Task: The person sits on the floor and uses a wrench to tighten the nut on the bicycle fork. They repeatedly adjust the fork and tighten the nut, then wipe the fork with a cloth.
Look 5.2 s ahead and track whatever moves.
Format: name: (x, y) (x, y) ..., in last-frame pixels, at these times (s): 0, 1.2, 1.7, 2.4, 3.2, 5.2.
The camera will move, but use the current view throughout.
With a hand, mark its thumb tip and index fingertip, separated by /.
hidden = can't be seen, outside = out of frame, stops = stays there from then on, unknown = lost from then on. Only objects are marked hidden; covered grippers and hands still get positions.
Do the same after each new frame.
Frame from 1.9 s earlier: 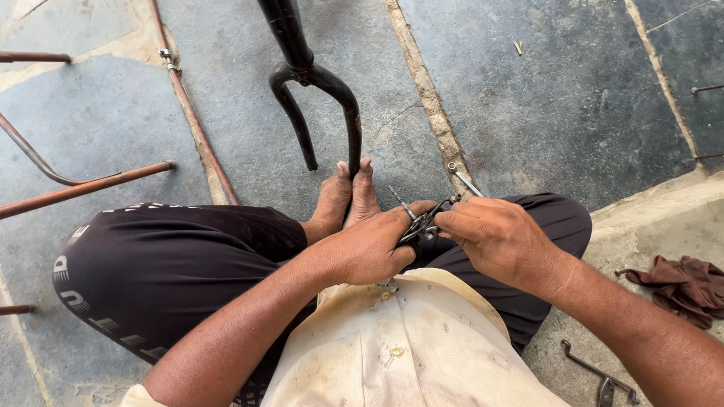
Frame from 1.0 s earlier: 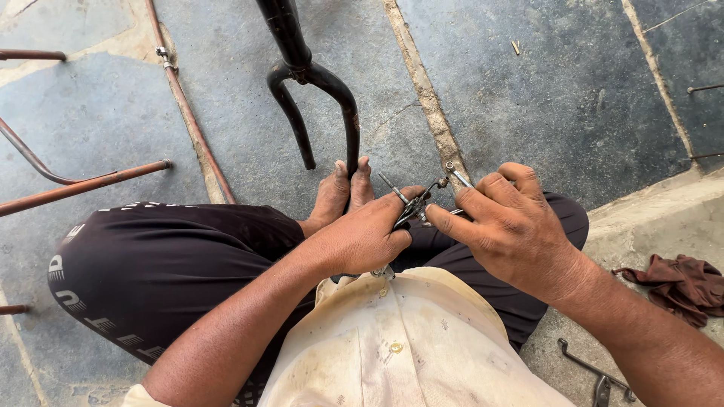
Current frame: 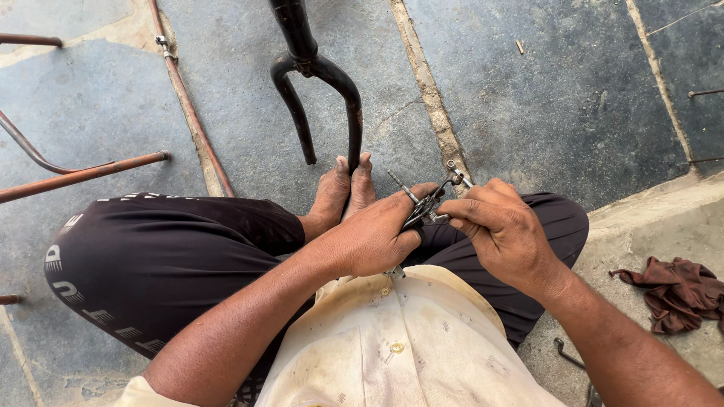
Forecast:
black bicycle brake caliper: (423, 209) (396, 187) (396, 179) (646, 322) (569, 199) (577, 157)
left hand: (405, 240)/(428, 183) (404, 208)/(411, 152) (410, 203)/(409, 170) (350, 212)/(359, 182) (229, 147)/(199, 113) unknown
right hand: (450, 221)/(441, 210) (407, 256)/(428, 189) (409, 240)/(424, 196) (665, 345)/(665, 346) (563, 225)/(585, 199) (630, 391)/(649, 396)

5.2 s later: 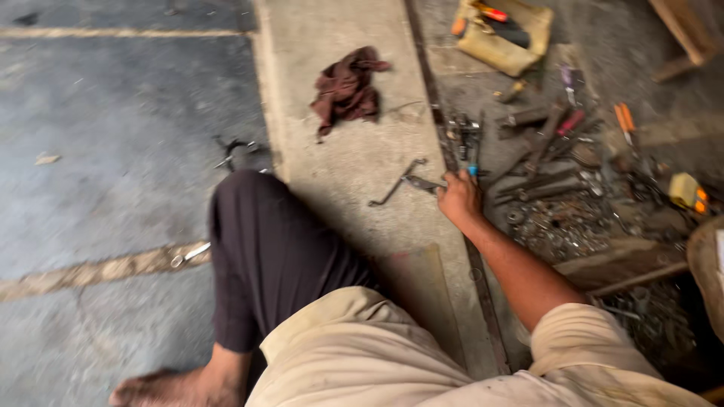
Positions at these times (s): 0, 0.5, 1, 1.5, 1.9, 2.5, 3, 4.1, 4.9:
large flat open-end wrench: (545, 141) (545, 141) (551, 103) (304, 183) outside outside hidden outside outside
black bicycle frame with fork: outside outside outside (32, 397) outside outside outside outside outside
right hand: (440, 186)/(444, 174) (501, 171)/(505, 180) (543, 133)/(545, 133) (275, 273)/(269, 270) outside outside outside outside outside

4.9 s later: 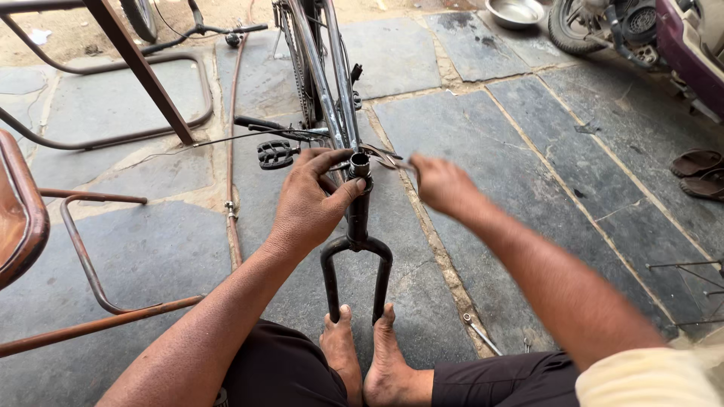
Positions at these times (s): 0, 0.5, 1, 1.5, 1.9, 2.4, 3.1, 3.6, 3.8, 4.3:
large flat open-end wrench: (402, 165) (408, 306) (423, 314) (423, 314) (426, 316) (431, 319) stops
black bicycle frame with fork: (358, 242) (355, 248) (344, 249) (348, 251) (349, 250) (352, 252) (348, 251) stops
silver headset nut: (359, 167) (354, 165) (338, 164) (346, 168) (348, 163) (349, 166) (355, 165) (356, 160) (354, 163) (351, 169)
left hand: (360, 188)/(348, 157) (368, 183)/(361, 169) (358, 181)/(344, 168) (370, 186)/(332, 155) (367, 188)/(343, 151) (367, 186)/(354, 168) (307, 239)/(315, 232) (314, 201)/(324, 186) (308, 193)/(316, 178) (309, 184)/(314, 152)
right hand: (421, 172)/(418, 175) (425, 316)/(422, 307) (433, 323)/(432, 308) (412, 316)/(416, 304) (396, 302)/(396, 291) (397, 205)/(393, 199) (353, 187)/(346, 169) (354, 177)/(338, 157) (348, 182)/(344, 159) (356, 182)/(333, 175)

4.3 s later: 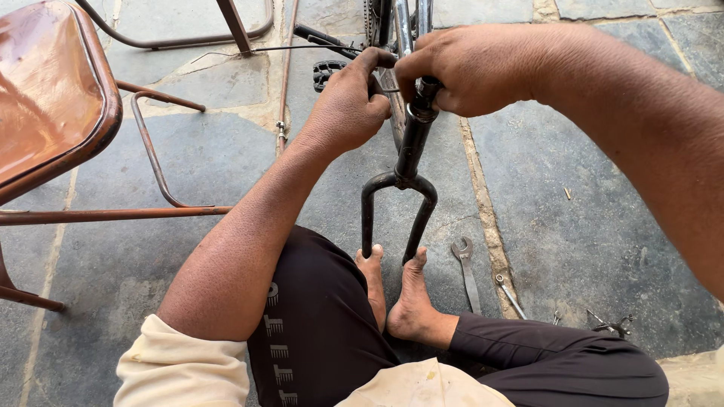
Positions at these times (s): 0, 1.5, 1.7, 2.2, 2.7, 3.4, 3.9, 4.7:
black bicycle frame with fork: (404, 180) (407, 182) (406, 180) (405, 178) (410, 179) (427, 177) (420, 172) (420, 177)
silver headset nut: (427, 90) (416, 86) (415, 82) (421, 83) (420, 82) (425, 81) (424, 72) (427, 75)
left hand: (375, 102)/(387, 65) (435, 114)/(410, 80) (435, 107)/(415, 84) (446, 105)/(412, 69) (438, 100)/(429, 90) (424, 98)/(435, 65) (420, 86)/(434, 48) (430, 92)/(425, 37)
right hand: (430, 107)/(405, 95) (431, 314)/(429, 300) (429, 312)/(428, 302) (429, 307)/(428, 299) stops

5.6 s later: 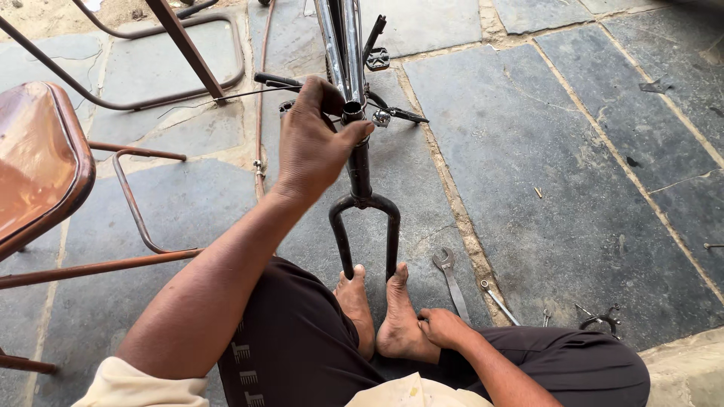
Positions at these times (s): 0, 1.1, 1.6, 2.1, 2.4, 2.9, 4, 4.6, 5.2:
black bicycle frame with fork: (362, 200) (366, 194) (364, 194) (368, 194) (356, 191) (359, 178) (353, 193) (343, 192) (345, 188)
silver headset nut: (353, 113) (353, 104) (345, 104) (353, 105) (347, 98) (359, 125) hidden hidden hidden
left hand: (371, 123)/(340, 106) (360, 120)/(345, 93) (364, 110)/(344, 93) (364, 102)/(355, 84) (368, 97)/(339, 81) (378, 123)/(359, 103) (386, 118)/(363, 95) (380, 112)/(366, 106) (383, 109)/(374, 106)
right hand: (419, 323)/(419, 317) (421, 320)/(421, 316) (415, 319)/(418, 310) (424, 319)/(432, 312) (418, 264)/(418, 257) (342, 98)/(361, 82) (368, 104)/(369, 78) (364, 97)/(364, 72) (383, 117)/(382, 92)

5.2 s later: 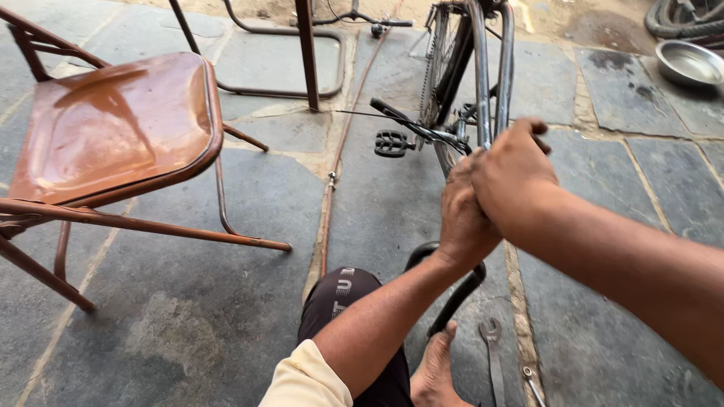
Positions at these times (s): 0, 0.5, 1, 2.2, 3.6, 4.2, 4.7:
silver headset nut: hidden hidden hidden (496, 204) (511, 177) (518, 172) (515, 170)
left hand: (527, 197)/(515, 190) (527, 206)/(516, 187) (529, 208)/(510, 186) (525, 215)/(506, 178) (528, 197)/(521, 174) (537, 192)/(533, 170) (520, 188)/(521, 169)
right hand: (514, 200)/(521, 176) (517, 193)/(536, 170) (526, 188)/(535, 169) (511, 198)/(506, 171) (439, 245)/(455, 245) (437, 245)/(453, 252) (435, 244)/(453, 251)

